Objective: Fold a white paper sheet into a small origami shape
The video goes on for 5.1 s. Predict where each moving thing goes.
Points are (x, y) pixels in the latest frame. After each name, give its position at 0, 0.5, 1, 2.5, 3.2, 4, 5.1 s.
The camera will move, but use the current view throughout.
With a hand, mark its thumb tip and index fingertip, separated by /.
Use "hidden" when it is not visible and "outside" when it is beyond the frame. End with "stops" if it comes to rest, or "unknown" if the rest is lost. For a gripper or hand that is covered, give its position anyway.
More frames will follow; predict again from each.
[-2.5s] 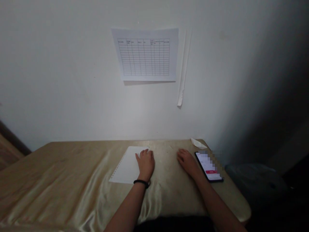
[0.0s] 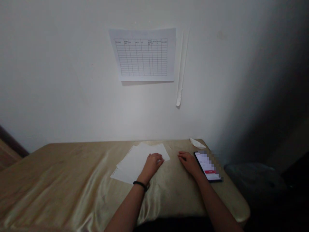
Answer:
white perforated paper sheet: (151, 159) (158, 160) (166, 161) (173, 165) stops
left hand: (162, 160)/(163, 160) (158, 158)/(156, 153) (155, 155)/(153, 153) (154, 155)/(152, 150) (170, 164)/(169, 154) (170, 162)/(170, 154) (168, 177)/(169, 162)
right hand: (180, 157)/(178, 155) (179, 158)/(177, 155) (175, 160)/(176, 159) (178, 164)/(173, 158) (175, 162)/(173, 153) (174, 162)/(170, 154) (177, 162)/(174, 157)

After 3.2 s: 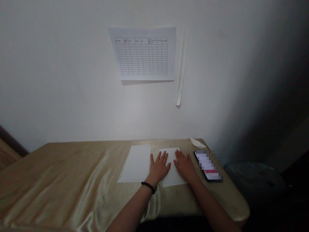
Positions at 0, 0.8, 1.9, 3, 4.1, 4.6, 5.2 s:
white perforated paper sheet: (172, 167) (173, 168) (172, 167) (168, 159) (168, 155) (168, 158) (168, 159)
left hand: (170, 163)/(168, 154) (170, 161)/(169, 153) (168, 176)/(168, 161) (165, 170)/(164, 159) (162, 158)/(162, 156) (161, 162)/(164, 156) (160, 163)/(163, 157)
right hand: (175, 161)/(173, 153) (174, 162)/(170, 154) (177, 161)/(174, 156) (183, 162)/(176, 159) (179, 157)/(177, 157) stops

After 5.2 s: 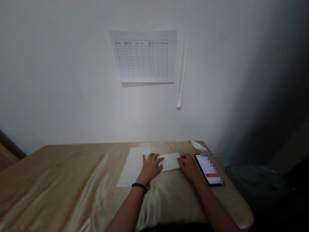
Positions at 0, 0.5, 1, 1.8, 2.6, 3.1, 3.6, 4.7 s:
left hand: (162, 166)/(164, 159) (164, 166)/(162, 158) (164, 164)/(160, 159) (165, 158)/(166, 157) (163, 157)/(163, 155) (162, 149)/(162, 150) stops
right hand: (179, 160)/(178, 161) (178, 161)/(178, 157) (178, 163)/(178, 158) (177, 161)/(174, 158) (178, 151)/(178, 152) (175, 149)/(175, 149) (178, 149)/(177, 150) (178, 149)/(178, 151)

